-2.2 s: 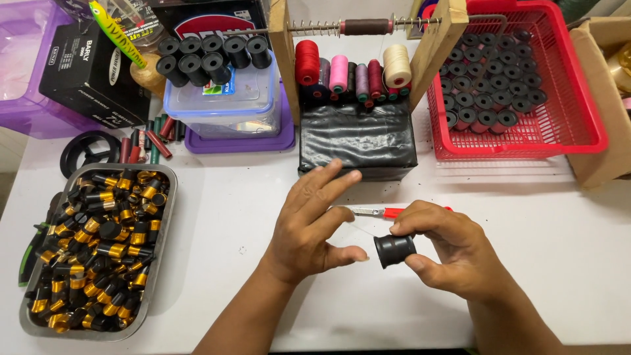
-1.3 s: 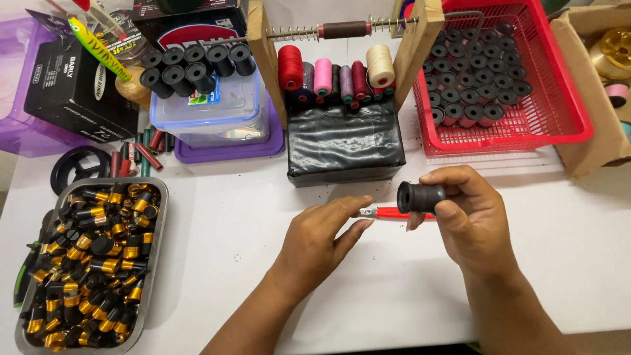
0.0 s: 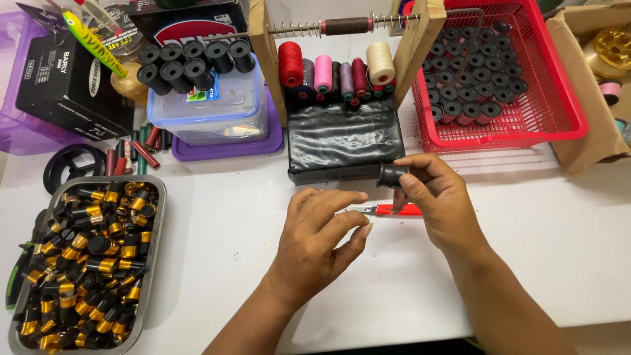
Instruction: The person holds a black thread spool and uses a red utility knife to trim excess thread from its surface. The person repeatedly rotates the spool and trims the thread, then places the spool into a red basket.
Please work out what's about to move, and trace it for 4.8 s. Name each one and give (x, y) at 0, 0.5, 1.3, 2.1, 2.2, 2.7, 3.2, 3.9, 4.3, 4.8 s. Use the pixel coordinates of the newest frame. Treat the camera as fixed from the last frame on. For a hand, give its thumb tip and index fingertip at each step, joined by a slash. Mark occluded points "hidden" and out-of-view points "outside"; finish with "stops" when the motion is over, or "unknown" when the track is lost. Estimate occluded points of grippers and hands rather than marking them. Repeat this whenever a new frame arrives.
black thread spool: (393, 176) (375, 188) (360, 208) (362, 220) (363, 222) (373, 232) (395, 249) (442, 178) (438, 166) (418, 164)
left hand: (365, 221)/(362, 226) (350, 216)/(348, 215) (343, 206)/(341, 205) (344, 207)/(338, 205) (344, 207)/(338, 205) (343, 224)/(339, 217) (354, 223)/(334, 164) (368, 227)/(368, 209) (372, 229)/(371, 221) (370, 232)/(369, 230)
right hand: (404, 177)/(397, 166) (383, 193)/(378, 179) (369, 220)/(362, 199) (371, 228)/(363, 214) (371, 232)/(361, 218) (387, 244)/(381, 232) (416, 263)/(408, 247) (467, 186)/(458, 167) (462, 168)/(453, 155) (430, 174)/(425, 154)

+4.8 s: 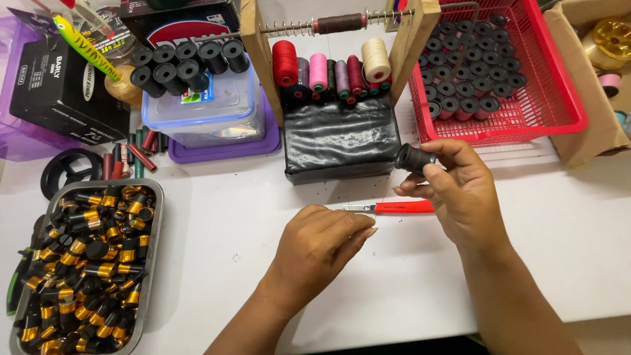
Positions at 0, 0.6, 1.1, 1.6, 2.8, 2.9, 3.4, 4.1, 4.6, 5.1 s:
black thread spool: (416, 160) (381, 177) (353, 209) (350, 218) (368, 236) (373, 236) (386, 238) (409, 212) (421, 179) (413, 171)
left hand: (369, 229)/(368, 227) (352, 220)/(350, 218) (324, 202)/(324, 198) (325, 201)/(325, 199) (337, 209)/(335, 208) (339, 211)/(336, 210) (345, 211)/(341, 172) (361, 236)/(364, 215) (357, 229)/(356, 226) (366, 237)/(361, 243)
right hand: (429, 169)/(424, 150) (389, 186)/(393, 167) (364, 218)/(360, 200) (362, 223)/(355, 209) (382, 250)/(382, 225) (388, 250)/(388, 226) (403, 252)/(402, 227) (427, 220)/(428, 198) (442, 184)/(438, 168) (432, 171)/(428, 160)

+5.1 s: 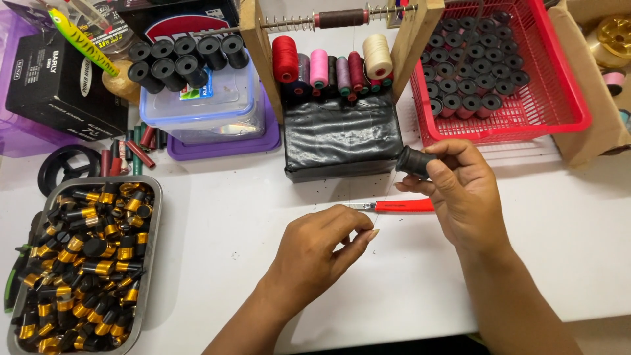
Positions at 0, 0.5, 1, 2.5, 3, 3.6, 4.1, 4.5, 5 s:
black thread spool: (416, 163) (397, 171) (403, 138) (416, 168) (443, 171) (542, 155) (562, 75) (551, 46) (467, 80)
left hand: (370, 228)/(365, 234) (365, 222)/(359, 220) (347, 109)/(341, 107) (371, 106)/(362, 104) (379, 109)/(372, 105) (416, 143)/(407, 149) (444, 210)/(422, 81) (450, 242)/(450, 142) (404, 189)/(400, 180)
right hand: (436, 163)/(432, 152) (408, 176)/(410, 161) (418, 154)/(412, 120) (426, 193)/(419, 160) (451, 197)/(462, 162) (563, 190)/(608, 137) (583, 97)/(630, 53) (570, 66)/(600, 33) (478, 96)/(484, 69)

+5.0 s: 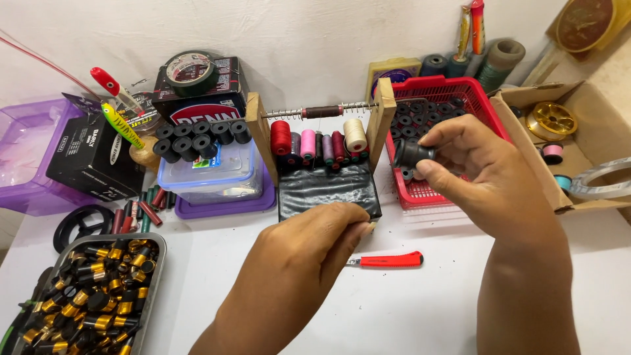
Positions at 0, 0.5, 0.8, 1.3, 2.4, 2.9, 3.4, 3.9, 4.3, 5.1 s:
black thread spool: (414, 156) (376, 188) (367, 198) (366, 208) (373, 223) (384, 222) (445, 202) (464, 199) (479, 190) (489, 132)
left hand: (364, 232)/(364, 226) (337, 194)/(334, 191) (328, 182)/(325, 180) (322, 160)/(317, 161) (336, 150)/(332, 155) (345, 153)/(339, 159) (363, 166)/(358, 176) (370, 175)/(365, 184) (376, 178)/(372, 187) (398, 243)/(388, 174)
right hand: (423, 167)/(424, 148) (382, 198)/(377, 182) (375, 209)/(371, 193) (373, 224)/(366, 203) (380, 241)/(374, 219) (393, 241)/(388, 215) (458, 228)/(470, 183) (478, 227)/(498, 179) (497, 214)/(521, 168) (514, 132)/(522, 112)

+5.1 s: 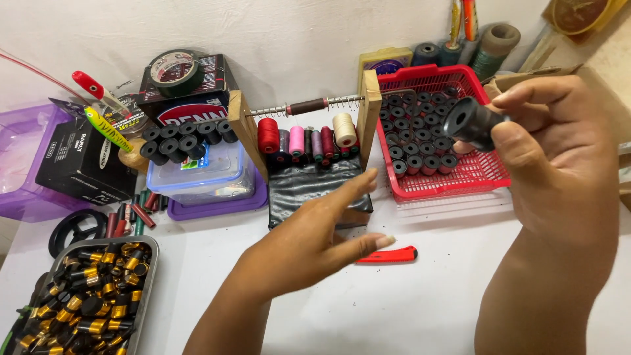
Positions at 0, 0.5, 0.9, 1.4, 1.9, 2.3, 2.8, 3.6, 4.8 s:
black thread spool: (475, 125) (436, 130) (398, 161) (365, 201) (360, 204) (364, 213) (369, 225) (414, 242) (472, 120)
left hand: (384, 244)/(375, 171) (378, 286)/(376, 239) (340, 242)/(342, 238) (299, 192)/(303, 191) (293, 164)/(296, 164) (294, 156)/(298, 160) (300, 156)/(301, 158) (325, 166)/(325, 172) (358, 226)/(357, 220)
right hand: (500, 125)/(510, 103) (454, 129)/(457, 113) (410, 166)/(408, 152) (372, 210)/(365, 194) (371, 224)/(361, 206) (377, 229)/(366, 204) (387, 240)/(374, 223) (437, 262)/(430, 225) (507, 111)/(495, 110)

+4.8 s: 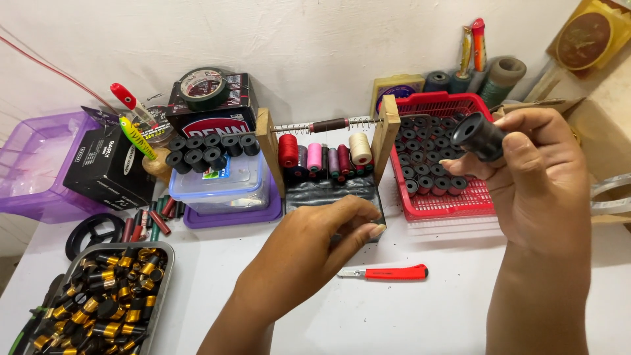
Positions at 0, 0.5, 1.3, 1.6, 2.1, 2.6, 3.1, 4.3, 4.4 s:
black thread spool: (482, 139) (413, 163) (381, 189) (379, 194) (377, 199) (371, 200) (369, 205) (455, 229) (469, 225)
left hand: (376, 231)/(375, 226) (366, 230)/(360, 230) (329, 193)/(326, 189) (326, 187)/(325, 184) (320, 178)/(323, 175) (320, 172)/(320, 170) (328, 170)/(326, 170) (363, 203)/(366, 206) (371, 216)/(379, 202)
right hand: (514, 132)/(503, 131) (430, 157)/(423, 152) (392, 188)/(383, 178) (388, 184)/(381, 184) (385, 188)/(377, 188) (382, 209)/(374, 192) (383, 217)/(371, 203) (486, 246)/(483, 216) (498, 241)/(501, 207)

